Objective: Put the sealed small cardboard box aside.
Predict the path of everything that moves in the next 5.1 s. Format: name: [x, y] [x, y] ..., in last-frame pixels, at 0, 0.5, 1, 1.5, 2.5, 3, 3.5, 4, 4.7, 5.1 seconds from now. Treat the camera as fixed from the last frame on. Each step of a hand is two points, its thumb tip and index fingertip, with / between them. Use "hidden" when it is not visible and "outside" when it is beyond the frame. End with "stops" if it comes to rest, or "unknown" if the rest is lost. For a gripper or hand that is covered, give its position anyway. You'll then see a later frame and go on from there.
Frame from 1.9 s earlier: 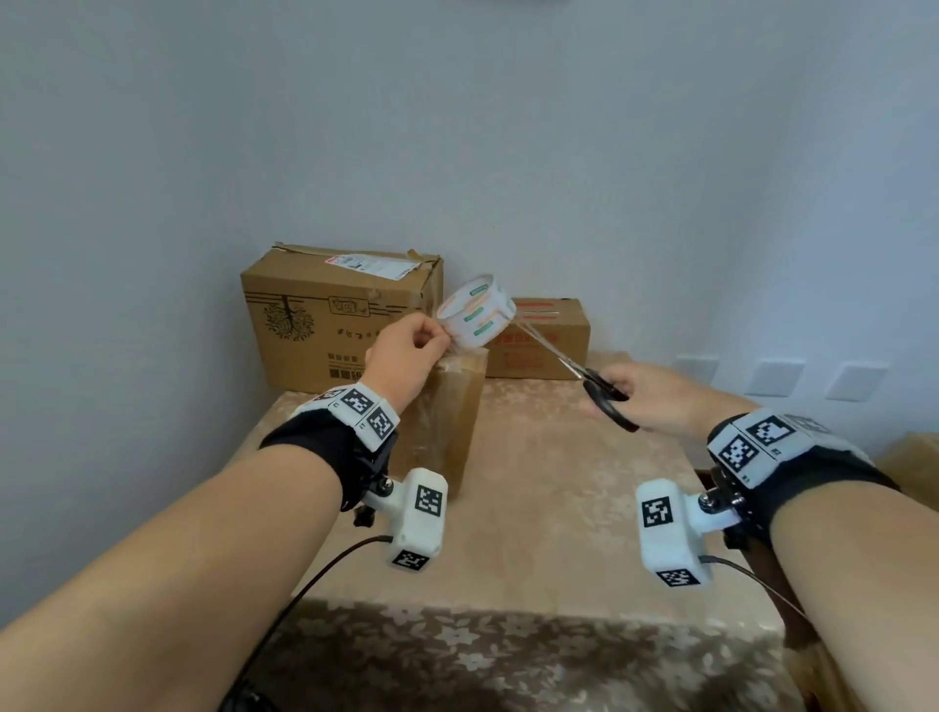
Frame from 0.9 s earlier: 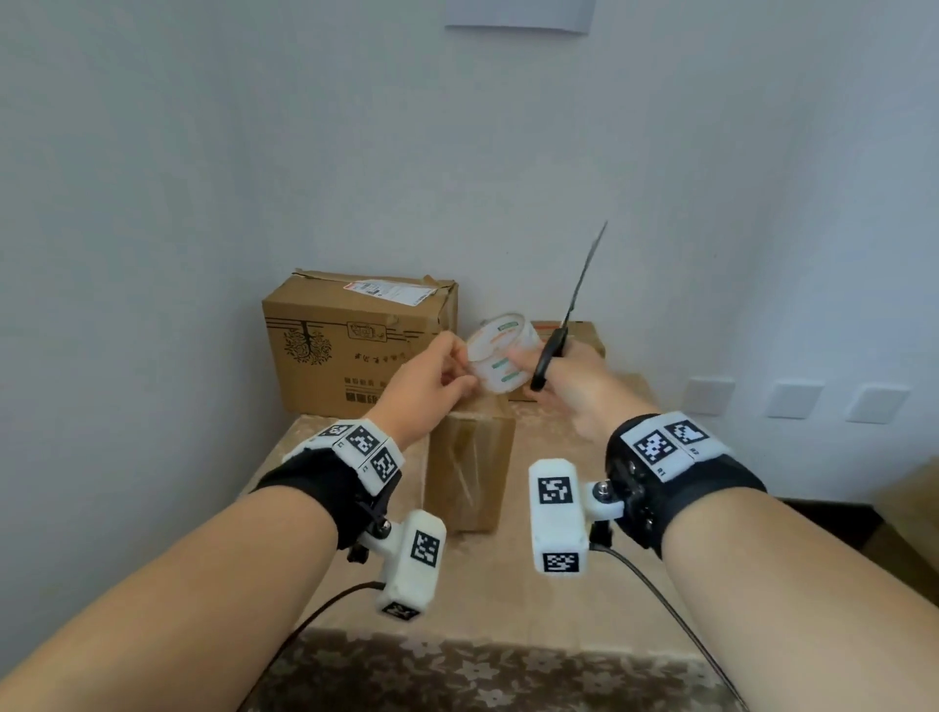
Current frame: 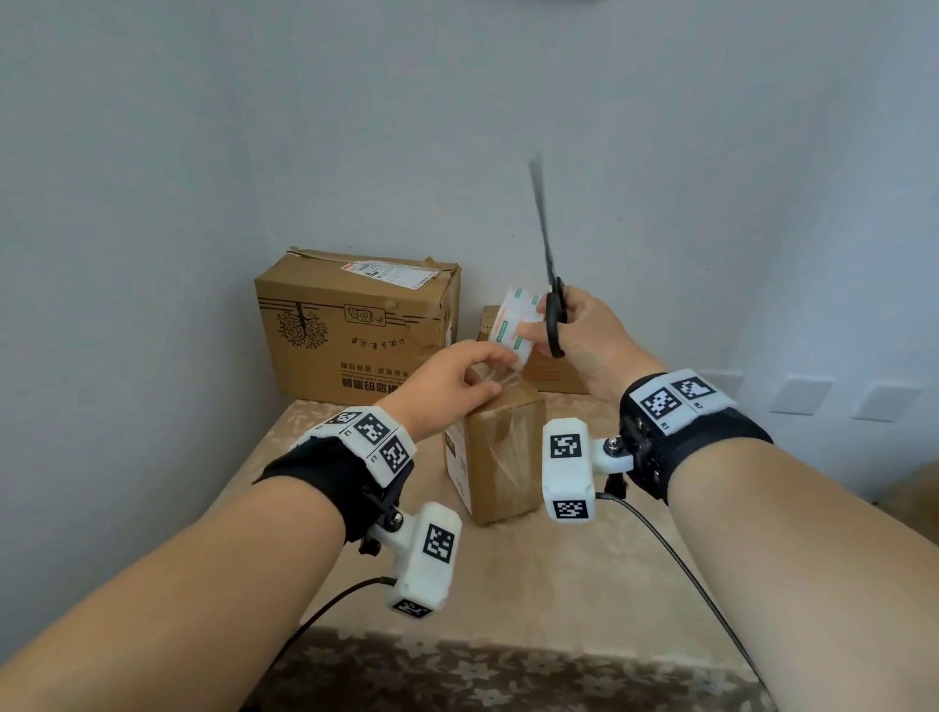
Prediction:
small cardboard box with white label: [496, 448] [494, 451] [501, 458] [495, 464] [494, 459] [491, 461] [489, 462] [489, 460] [488, 458] [478, 457]
roll of clear tape: [516, 323] [500, 319] [503, 320] [518, 330] [500, 323] [516, 328] [521, 353] [547, 324] [545, 331] [523, 329]
black-handled scissors: [552, 276] [594, 355] [621, 422] [587, 422] [606, 458] [568, 496] stops
left hand: [500, 386]/[525, 362] [492, 383]/[505, 352] [492, 387]/[507, 352] [486, 395]/[505, 368] [483, 396]/[505, 360] [490, 395]/[513, 364] [479, 392]/[499, 372] [485, 393]/[489, 347] [463, 380]/[463, 358] [448, 360]/[455, 360]
right hand: [516, 333]/[533, 306] [585, 383]/[610, 389] [603, 438]/[654, 445] [573, 442]/[597, 455] [603, 475]/[636, 497] [602, 431]/[600, 439] [510, 389]/[529, 345] [464, 371]/[525, 332] [479, 384]/[524, 347] [466, 374]/[511, 354]

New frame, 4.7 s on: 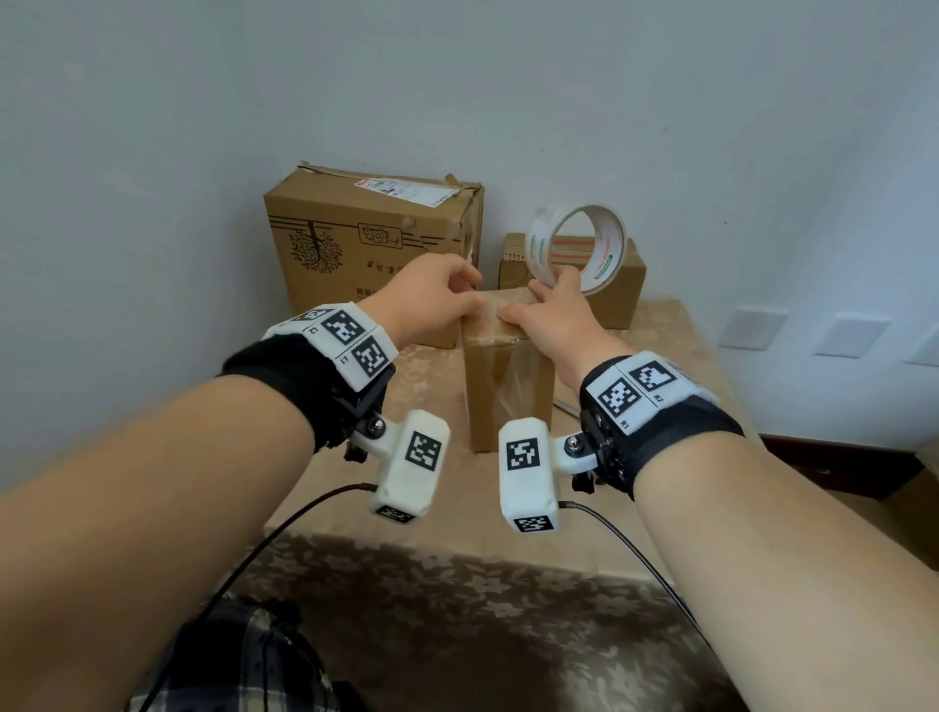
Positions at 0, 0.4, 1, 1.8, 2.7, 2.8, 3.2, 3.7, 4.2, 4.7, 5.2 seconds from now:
small cardboard box with white label: [508, 374] [495, 375] [507, 342] [518, 367] [489, 386] [488, 390] [482, 403] [524, 312] [536, 327] [539, 328] [529, 331]
roll of clear tape: [575, 248] [551, 245] [645, 292] [624, 297] [631, 281] [623, 274] [562, 274] [642, 289] [624, 330] [676, 352] [676, 352]
left hand: [483, 299]/[483, 278] [467, 278]/[475, 279] [526, 272]/[514, 289] [507, 306]/[491, 338] [442, 364]/[442, 295] [464, 366]/[477, 296] [475, 426]/[486, 328] [513, 345]/[489, 253] [520, 327]/[534, 296] [529, 298]/[520, 311] [507, 311]/[495, 293]
right hand: [499, 305]/[550, 269] [486, 294]/[536, 276] [542, 266]/[550, 301] [520, 309]/[587, 309] [528, 345]/[603, 288] [522, 349]/[592, 282] [504, 353]/[538, 298] [630, 309]/[624, 305] [635, 336]/[621, 341] [599, 303]/[594, 278] [537, 330]/[551, 291]

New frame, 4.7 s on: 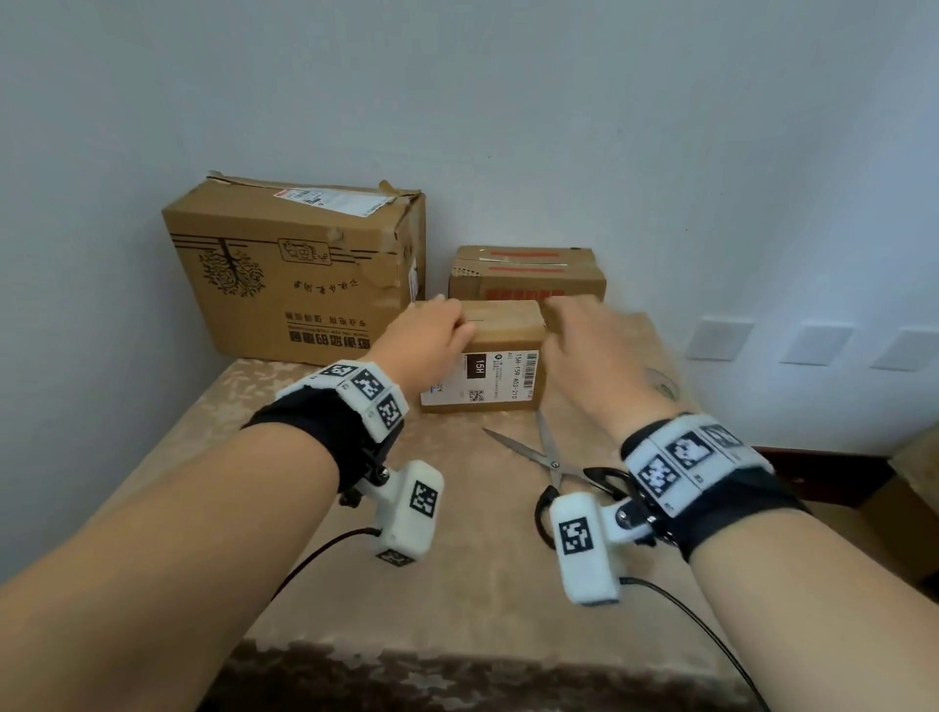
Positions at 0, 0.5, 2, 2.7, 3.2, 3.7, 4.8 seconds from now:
small cardboard box with white label: [489, 355] [477, 357] [611, 209] [602, 182] [571, 207] [572, 279] [587, 301]
medium cardboard box with red print: [527, 277] [527, 277] [514, 312] [503, 368] [503, 368] [503, 368] [495, 365]
left hand: [474, 323]/[466, 336] [451, 337]/[440, 316] [469, 253]/[437, 273] [490, 229]/[454, 257] [514, 176]/[514, 178] [498, 258]/[495, 268] [413, 326]/[409, 345]
right hand: [553, 326]/[547, 296] [488, 356]/[503, 310] [615, 222]/[590, 250] [600, 193]/[622, 219] [565, 255]/[592, 157] [575, 303]/[566, 252] [566, 330]/[564, 337]

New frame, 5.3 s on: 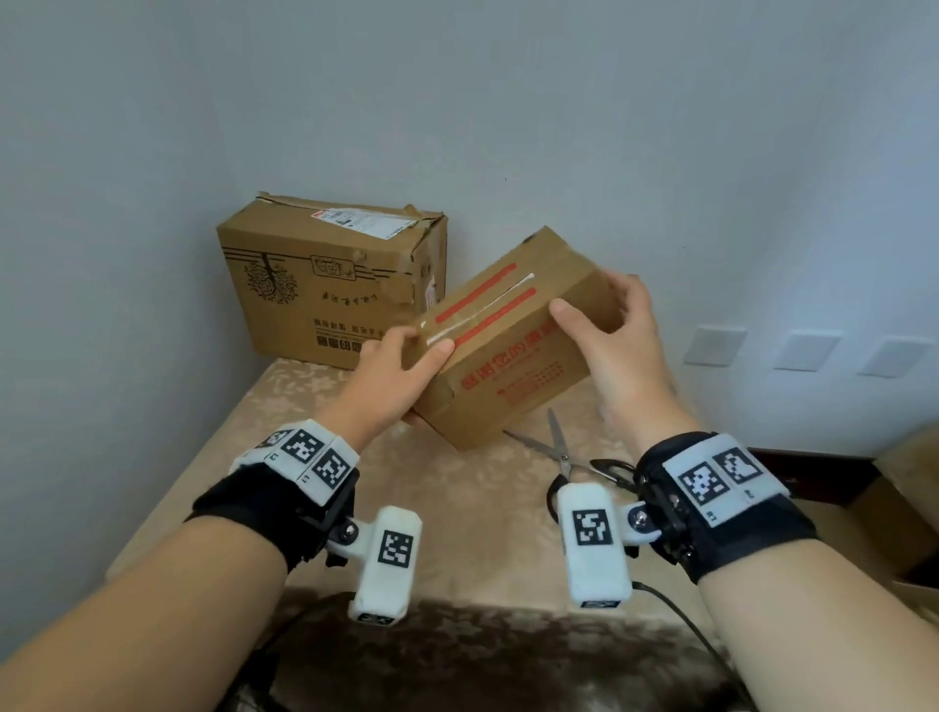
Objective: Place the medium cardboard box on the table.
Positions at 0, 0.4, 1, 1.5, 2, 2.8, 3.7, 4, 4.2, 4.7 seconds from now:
medium cardboard box with red print: [509, 338] [496, 341] [511, 320] [473, 405] [472, 403] [436, 401] [411, 400] stops
left hand: [450, 340]/[426, 333] [467, 359]/[444, 391] [462, 335]/[465, 303] [433, 370]/[425, 374] [483, 446]/[467, 386] [452, 381]/[446, 346] [471, 403]/[469, 368] [467, 406]/[463, 373] [467, 401]/[463, 370] [476, 389]/[468, 367]
right hand: [556, 299]/[591, 274] [482, 332]/[577, 297] [547, 319]/[577, 323] [502, 361]/[513, 340] [511, 358]/[507, 360] [495, 421]/[501, 355] [473, 408]/[488, 372] [470, 409]/[471, 398] [461, 402]/[474, 391] [486, 373]/[487, 344]

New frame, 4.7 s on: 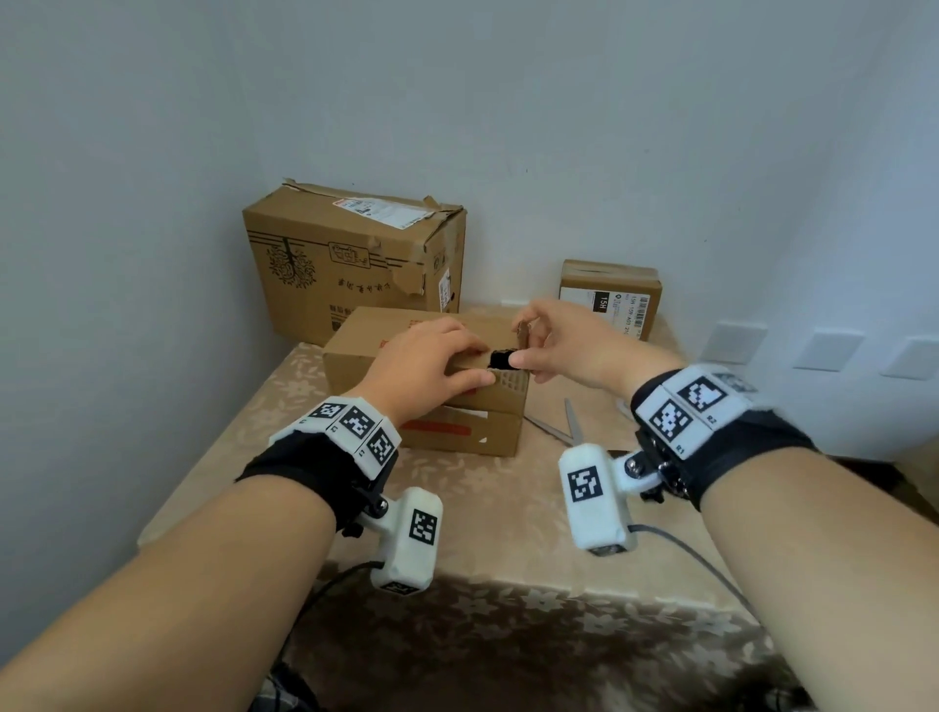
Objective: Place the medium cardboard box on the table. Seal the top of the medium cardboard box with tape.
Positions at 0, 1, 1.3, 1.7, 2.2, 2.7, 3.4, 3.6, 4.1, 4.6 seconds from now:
roll of clear tape: [661, 384] [661, 384] [661, 384] [661, 384] [629, 369] [567, 306] [509, 326] [505, 338] [535, 304] [532, 341]
left hand: [496, 372]/[488, 352] [482, 385]/[486, 342] [494, 371]/[497, 329] [509, 355]/[504, 322] [502, 344]/[507, 341] [503, 314]/[498, 283] [508, 253]/[498, 298] [504, 251]/[499, 301] [506, 263]/[513, 282] [518, 274]/[525, 301]
right hand: [507, 357]/[508, 328] [505, 364]/[489, 340] [522, 342]/[499, 327] [616, 358]/[601, 343] [640, 369]/[625, 366] [585, 291]/[570, 293] [540, 275]/[535, 290] [515, 286]/[522, 302] [569, 255]/[526, 266] [531, 266]/[531, 284]

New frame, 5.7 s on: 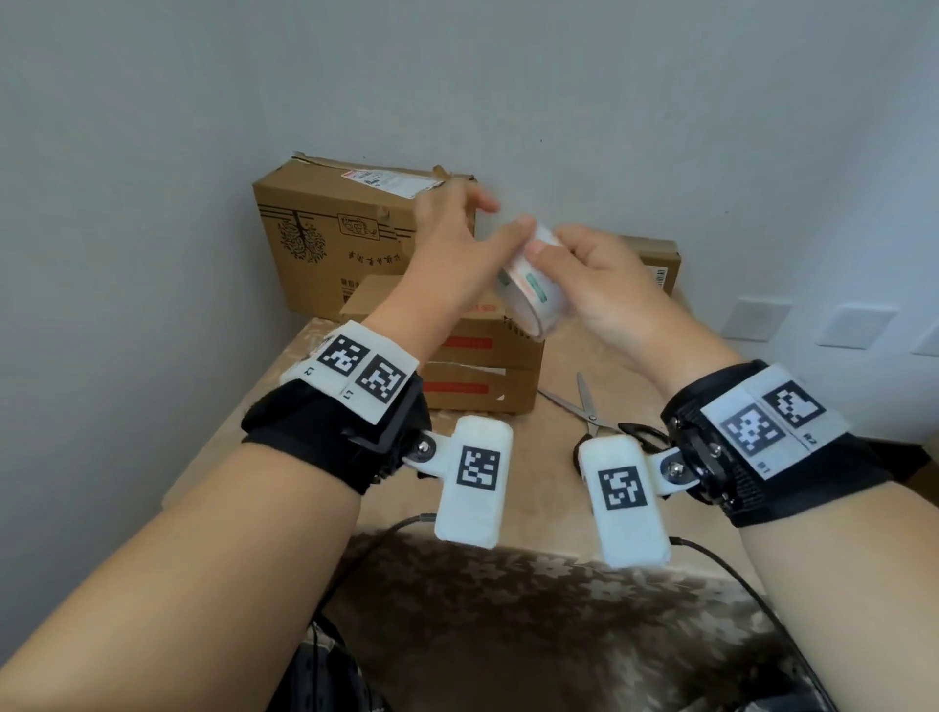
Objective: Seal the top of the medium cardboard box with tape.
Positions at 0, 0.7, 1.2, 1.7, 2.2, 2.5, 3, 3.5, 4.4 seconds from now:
roll of clear tape: [534, 280] [497, 275] [537, 299] [530, 318] [522, 327] [521, 320] [536, 299] [550, 294] [555, 315]
left hand: [527, 214]/[508, 213] [465, 230]/[467, 248] [522, 234]/[520, 274] [507, 220]/[522, 259] [508, 251]/[525, 278] [508, 255]/[525, 272] [544, 250]/[560, 239] [575, 329]/[547, 233] [576, 338]/[544, 260]
right hand: [524, 242]/[514, 267] [545, 262]/[523, 272] [541, 237]/[542, 256] [579, 220]/[566, 262] [573, 218]/[552, 267] [563, 214]/[538, 261] [543, 211]/[547, 207] [587, 209]/[562, 238] [640, 205]/[613, 242]

